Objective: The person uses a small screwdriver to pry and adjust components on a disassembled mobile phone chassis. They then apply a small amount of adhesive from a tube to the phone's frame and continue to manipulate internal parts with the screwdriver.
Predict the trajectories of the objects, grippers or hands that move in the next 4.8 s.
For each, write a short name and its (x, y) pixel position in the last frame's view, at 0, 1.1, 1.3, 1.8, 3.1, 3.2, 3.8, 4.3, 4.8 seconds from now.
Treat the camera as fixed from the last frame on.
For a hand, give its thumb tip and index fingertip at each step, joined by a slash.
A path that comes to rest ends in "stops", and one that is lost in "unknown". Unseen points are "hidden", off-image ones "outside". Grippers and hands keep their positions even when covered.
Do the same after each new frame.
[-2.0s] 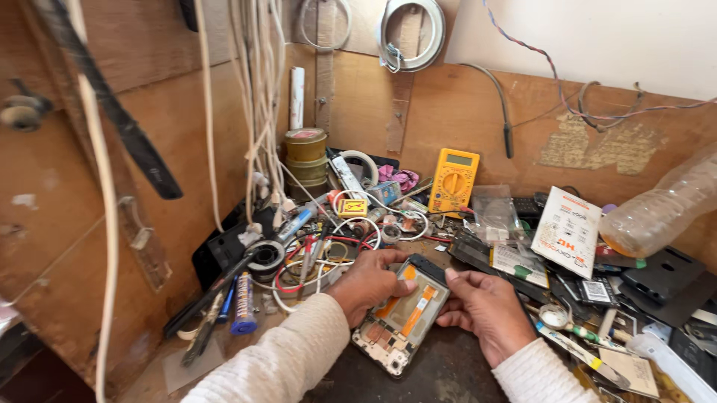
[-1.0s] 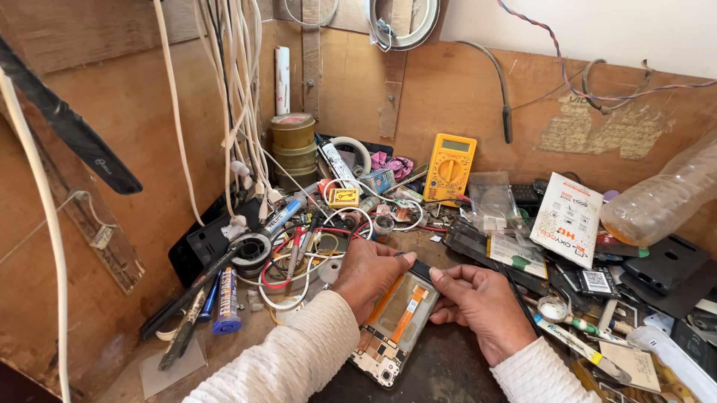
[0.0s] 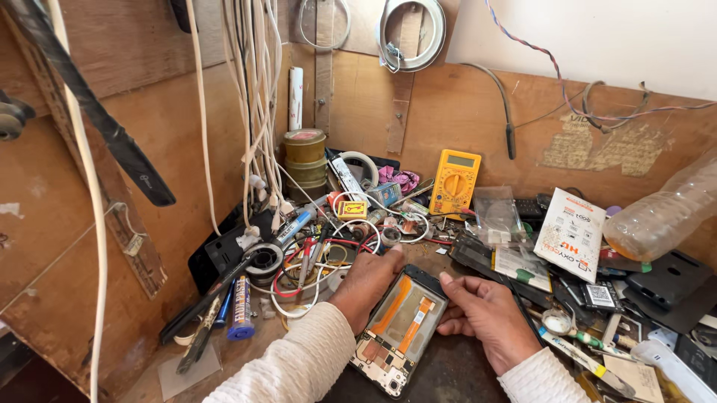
left hand: (402, 248)/(402, 275) (426, 283)/(414, 282) (426, 284)/(416, 283) (423, 279)/(409, 290) (424, 277)/(416, 288) (424, 278)/(416, 288) (422, 276)/(415, 288) (429, 286)/(418, 284) (420, 275)/(418, 284)
right hand: (446, 278)/(437, 296) (484, 316)/(493, 312) (477, 326)/(485, 314) (474, 323)/(486, 320) (446, 296)/(451, 291) (451, 284)/(458, 283) (455, 289)/(454, 296) (450, 287)/(458, 293) (445, 284)/(449, 286)

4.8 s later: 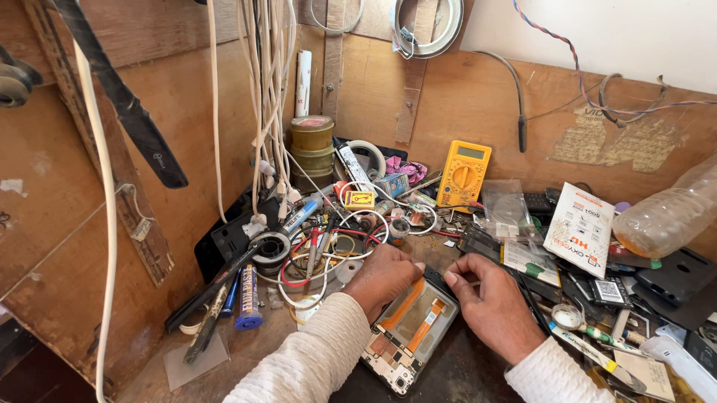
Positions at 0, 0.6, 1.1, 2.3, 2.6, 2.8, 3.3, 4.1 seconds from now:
small gold screwdriver: (533, 354) (533, 354) (533, 354) (533, 354) (533, 354) (533, 354) (533, 354) (553, 294)
right hand: (449, 277)/(452, 278) (436, 269)/(441, 268) (443, 269)/(442, 268) (436, 269)/(445, 273) (458, 257)/(458, 263) (494, 264)/(495, 267) (541, 332)/(555, 337) (572, 321)/(580, 317)

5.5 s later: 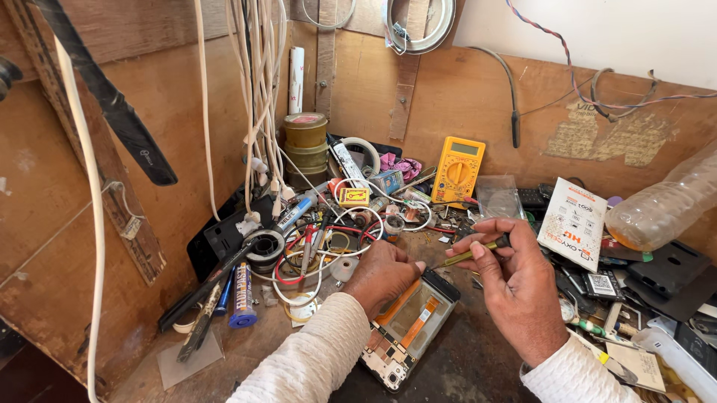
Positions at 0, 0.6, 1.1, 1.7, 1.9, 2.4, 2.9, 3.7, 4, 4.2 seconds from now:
small gold screwdriver: (468, 254) (466, 254) (456, 241) (464, 244) (465, 244) (466, 246) (466, 246) (458, 241) stops
left hand: (424, 268)/(413, 275) (424, 268)/(415, 273) (425, 258)/(417, 260) stops
right hand: (476, 245)/(478, 230) (474, 245)/(475, 230) (461, 228)/(469, 216) (467, 235)/(474, 224) (470, 236)/(475, 224) (475, 237)/(480, 227) (473, 237)/(480, 228) (454, 232)/(469, 223) (453, 236)/(462, 211) (450, 233)/(472, 220)

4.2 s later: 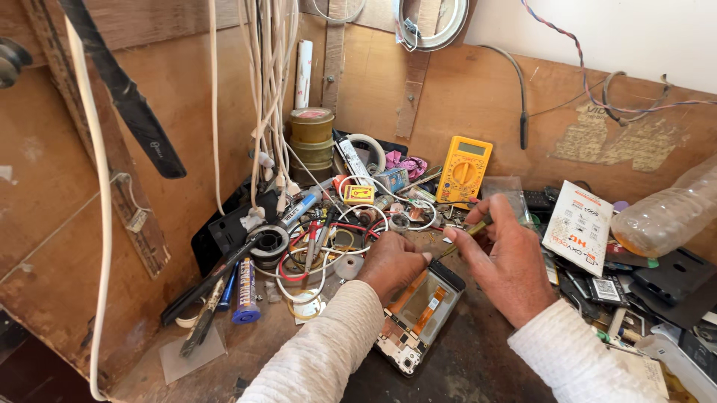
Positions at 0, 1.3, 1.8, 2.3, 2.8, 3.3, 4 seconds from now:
right hand: (454, 233)/(477, 221) (449, 238)/(466, 218) (454, 249)/(460, 229) (458, 241)/(478, 233) (452, 252)/(460, 230) (459, 250)/(461, 236) (461, 258)/(461, 240)

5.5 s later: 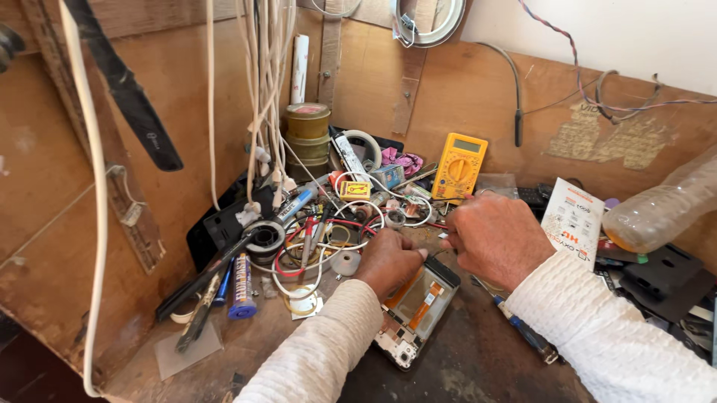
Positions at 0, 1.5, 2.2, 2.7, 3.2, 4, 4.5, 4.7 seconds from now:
small gold screwdriver: (454, 242) (453, 239) (455, 243) (451, 246) (453, 244) (438, 250) (451, 244) (456, 242)

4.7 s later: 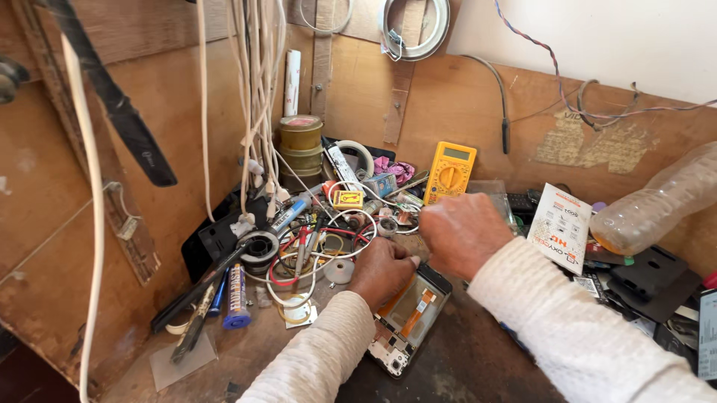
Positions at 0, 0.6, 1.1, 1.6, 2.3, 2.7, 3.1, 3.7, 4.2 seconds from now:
disassembled phone chassis: (407, 316) (407, 312) (396, 308) (390, 314) (394, 317) (395, 315) (396, 313) (399, 317) (401, 319)
small gold screwdriver: (449, 248) (463, 240) (494, 253) (501, 253) (493, 292) (485, 296) (494, 282) (465, 259) (454, 264)
left hand: (417, 262)/(411, 265) (417, 259)/(409, 261) (426, 269)/(408, 258) (415, 272)/(419, 253) (417, 274)/(418, 257) (416, 272)/(419, 257) (414, 271)/(421, 259) (419, 274)/(428, 264) (424, 275)/(431, 265)
right hand: (441, 249)/(446, 239) (450, 251)/(450, 241) (485, 265)/(472, 259) (487, 255)/(474, 254) (474, 309)/(481, 298) (468, 308)/(486, 298) (477, 283)/(489, 284) (449, 264)/(455, 265) (440, 269)/(446, 265)

